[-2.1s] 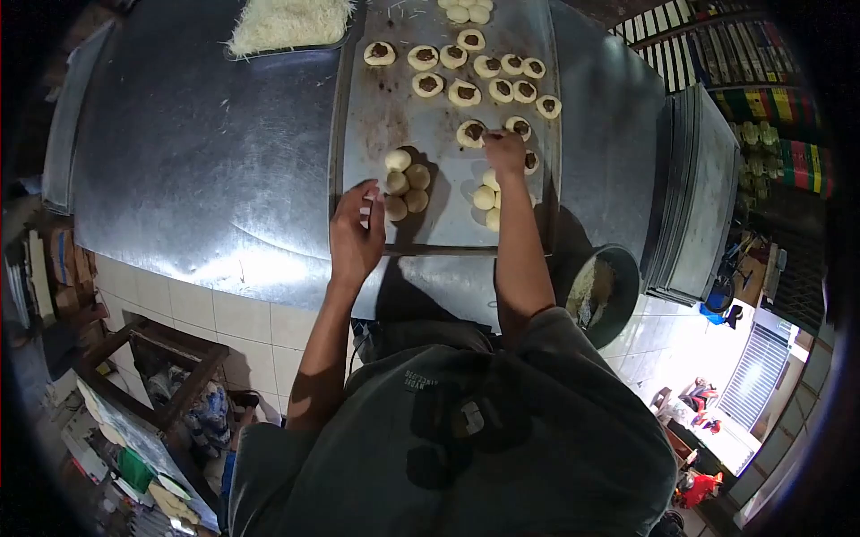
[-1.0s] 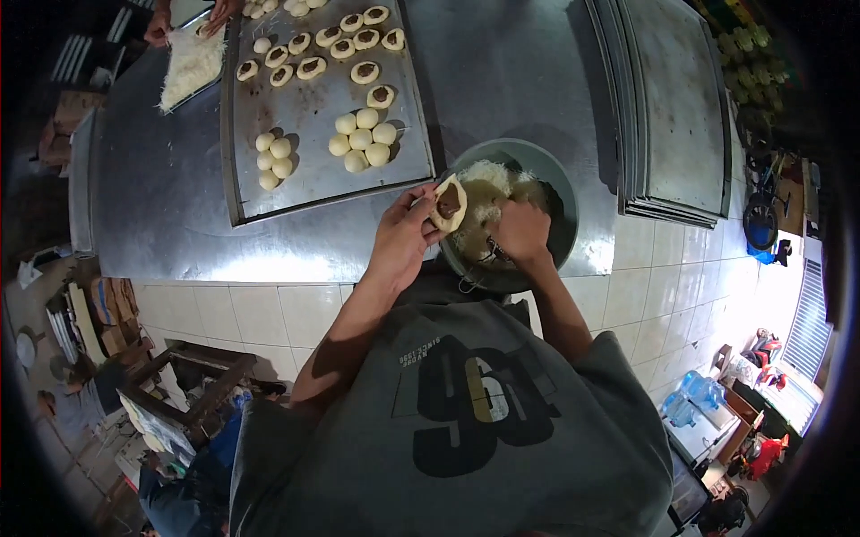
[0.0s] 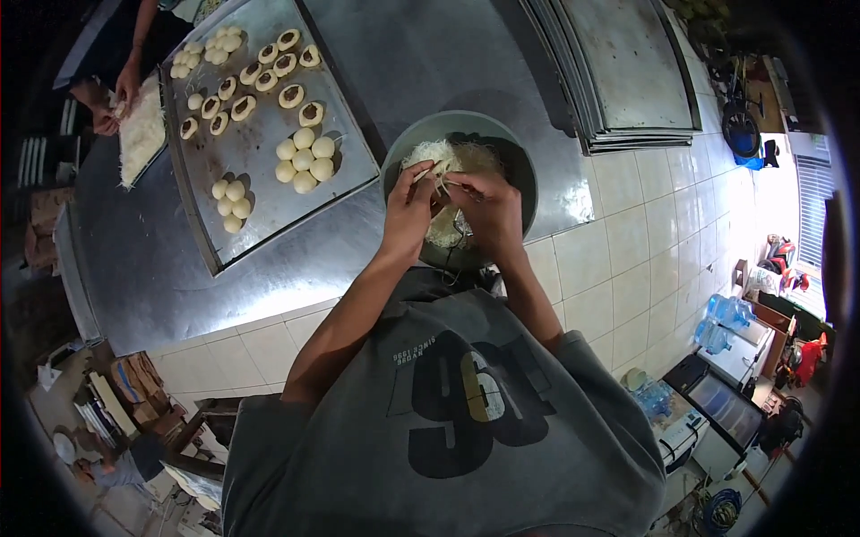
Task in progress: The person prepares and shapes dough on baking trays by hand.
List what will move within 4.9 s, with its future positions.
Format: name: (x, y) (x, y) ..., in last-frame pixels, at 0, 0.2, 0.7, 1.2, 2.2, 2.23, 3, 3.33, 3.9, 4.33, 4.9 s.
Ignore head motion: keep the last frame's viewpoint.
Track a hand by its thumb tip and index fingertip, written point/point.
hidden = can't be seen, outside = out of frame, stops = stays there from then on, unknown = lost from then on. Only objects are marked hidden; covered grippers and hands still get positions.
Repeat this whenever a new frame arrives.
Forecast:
filled dough piece: (437, 185) (451, 188) (444, 205) (404, 213) (275, 222) (273, 223) (247, 233) (235, 253) (219, 248) (212, 236) (221, 203)
left hand: (428, 177)/(432, 165) (430, 176)/(439, 161) (434, 223)/(441, 179) (378, 215)/(377, 184) (241, 253)/(231, 233) (238, 252)/(230, 233) (227, 257)/(211, 236) (203, 260)/(217, 242) (197, 253)/(211, 242) (195, 232)/(208, 229) (219, 197)/(217, 196)
right hand: (453, 191)/(458, 178) (454, 185)/(467, 168) (454, 213)/(449, 183) (403, 237)/(395, 211) (251, 237)/(249, 225) (250, 240)/(247, 227) (237, 248)/(232, 230) (214, 259)/(208, 248) (217, 248)/(214, 236) (217, 227)/(221, 211) (284, 224)/(291, 216)

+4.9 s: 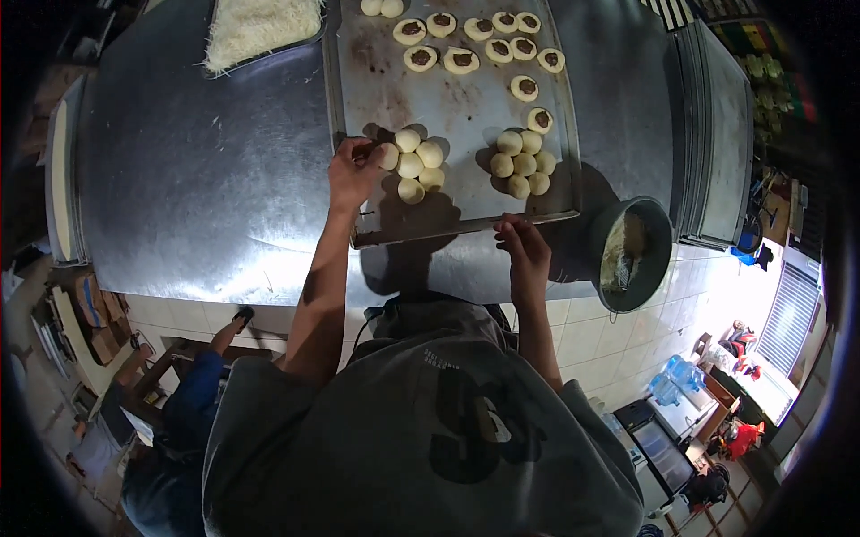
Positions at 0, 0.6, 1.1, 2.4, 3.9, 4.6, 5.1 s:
filled dough piece: (421, 58) (421, 58) (420, 60) (633, 259) (642, 285) (648, 287) (649, 274)
pinch of shredded cheese: hidden hidden hidden (635, 254) (631, 277) hidden hidden
left hand: (382, 147)/(370, 142) (379, 146)/(374, 140) (409, 63)/(403, 59) (609, 245)/(608, 240) (628, 293)/(644, 270) (632, 281)/(646, 251) (632, 275)/(632, 243)
right hand: (504, 228)/(502, 219) (505, 225)/(500, 217) (561, 266)/(558, 257) (636, 263)/(634, 251) (634, 287)/(632, 265) (635, 284)/(644, 262) (638, 271)/(635, 257)

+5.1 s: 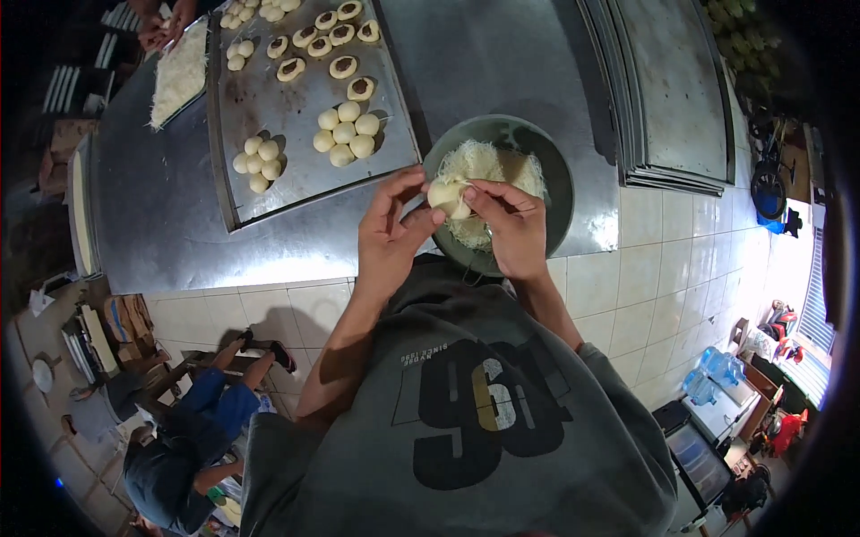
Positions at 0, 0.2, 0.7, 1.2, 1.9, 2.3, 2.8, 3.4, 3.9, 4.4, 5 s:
filled dough piece: (449, 196) (419, 191) (351, 195) (279, 205) (245, 202) (235, 209) (254, 180) (262, 176) (241, 184) stops
left hand: (428, 204)/(405, 162) (406, 202)/(401, 176) (338, 207)/(336, 175) (263, 200)/(276, 194) (239, 210)/(247, 197) (225, 206)/(235, 196) (259, 172)/(251, 177) (268, 182)/(251, 174) (221, 242)/(227, 254) (271, 326)/(278, 329) (306, 350)/(323, 349)
right hand: (462, 203)/(461, 187) (435, 207)/(436, 187) (367, 201)/(369, 184) (295, 215)/(291, 197) (262, 203)/(258, 188) (245, 199)/(249, 173) (308, 187)/(312, 172) (319, 207)/(325, 196) (307, 222)/(312, 217) (306, 229)/(316, 232) (307, 245)/(307, 235)

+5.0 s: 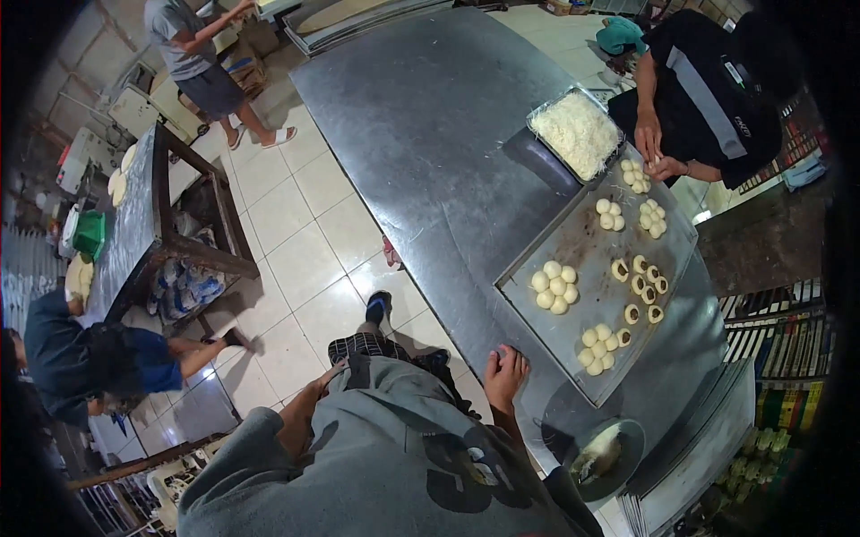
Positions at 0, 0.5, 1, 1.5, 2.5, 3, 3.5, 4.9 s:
large metal baking tray: (356, 11) (356, 11) (356, 11) (371, 13) (358, 36) (399, 82) (387, 59) (387, 59)
long flat dough sheet: (343, 9) (343, 9) (343, 9) (369, 8) (370, 45) (420, 100) (426, 77) (422, 98)
left hand: (346, 361)/(351, 373) (311, 256)/(308, 266) (329, 45)/(330, 51) (322, 45)/(326, 45) (274, 40)/(282, 39) (392, 36)/(394, 38) (376, 83)/(381, 81) (366, 132)/(372, 124)
right hand: (496, 354)/(503, 349) (459, 306)/(465, 305) (415, 176)/(422, 177) (410, 159)/(419, 161) (391, 195)/(380, 209) (312, 176)/(310, 188) (325, 122)/(331, 123) (404, 144)/(419, 144)

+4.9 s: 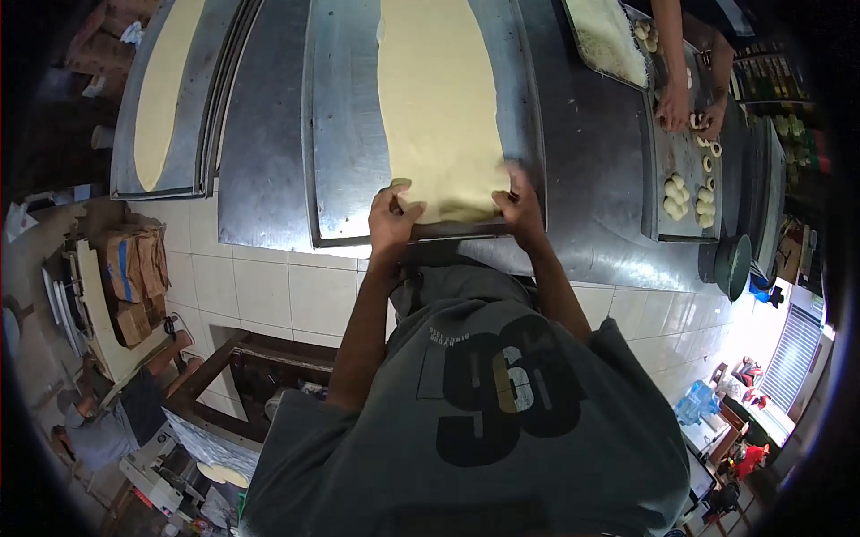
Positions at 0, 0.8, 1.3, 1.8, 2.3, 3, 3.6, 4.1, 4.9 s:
long flat dough sheet: (438, 107) (437, 126) (436, 126) (434, 127) (433, 130) (436, 126) (438, 110) stops
left hand: (421, 206)/(409, 187) (380, 236)/(376, 204) (372, 239)/(370, 233) (366, 236)/(353, 231) (372, 200)/(357, 191) (368, 236)/(359, 231) (398, 146)/(373, 126) (363, 115)/(368, 129) (375, 186)/(371, 175)
right hand: (493, 187)/(500, 168) (503, 228)/(498, 208) (505, 231)/(507, 223) (497, 218)/(503, 212) (485, 192)/(487, 189) (507, 224)/(512, 219) (484, 135)/(501, 127) (499, 110)/(501, 126) (487, 181)/(490, 175)

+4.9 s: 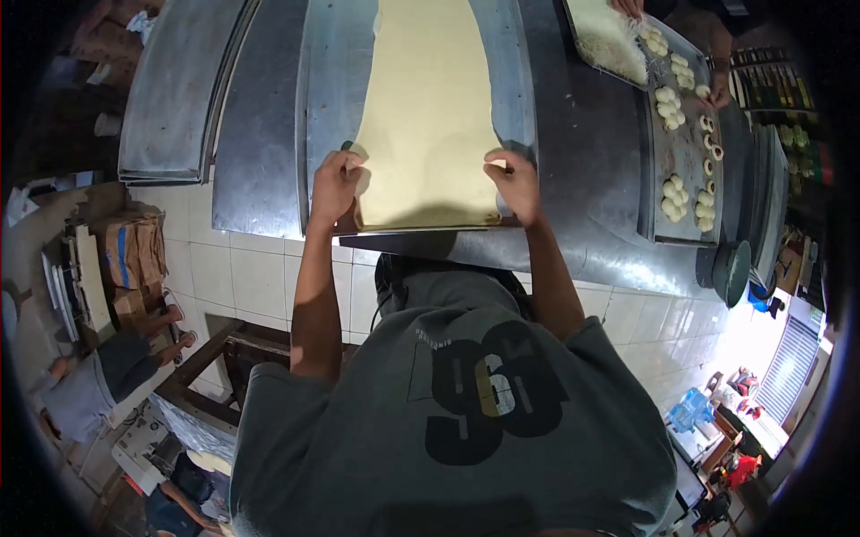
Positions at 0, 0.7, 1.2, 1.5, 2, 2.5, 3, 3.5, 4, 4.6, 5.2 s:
large metal baking tray: (422, 105) (422, 105) (422, 105) (422, 105) (422, 105) (422, 105) (422, 105) (422, 105) (401, 82) (378, 137) (335, 217)
long flat dough sheet: (430, 107) (431, 78) (426, 72) (424, 78) (426, 91) (425, 98) (424, 97) (423, 95) (421, 93) (407, 125) (332, 128)
left hand: (366, 175)/(363, 164) (390, 96)/(365, 72) (362, 56)/(366, 64) (352, 63)/(355, 73) (374, 99)/(367, 104) (364, 147)/(357, 122) (355, 173)/(354, 158) (361, 216)/(359, 210) (302, 136)/(293, 143) (276, 148)/(290, 132) (353, 247)/(343, 237)
right hand: (480, 173)/(482, 167) (469, 86)/(507, 79) (481, 58)/(483, 70) (488, 68)/(485, 78) (483, 100)/(488, 112) (481, 131)/(498, 114) (485, 155)/(490, 148) (486, 187)/(492, 181) (483, 231)/(487, 248) (534, 196)/(510, 190) (484, 260)/(477, 215)

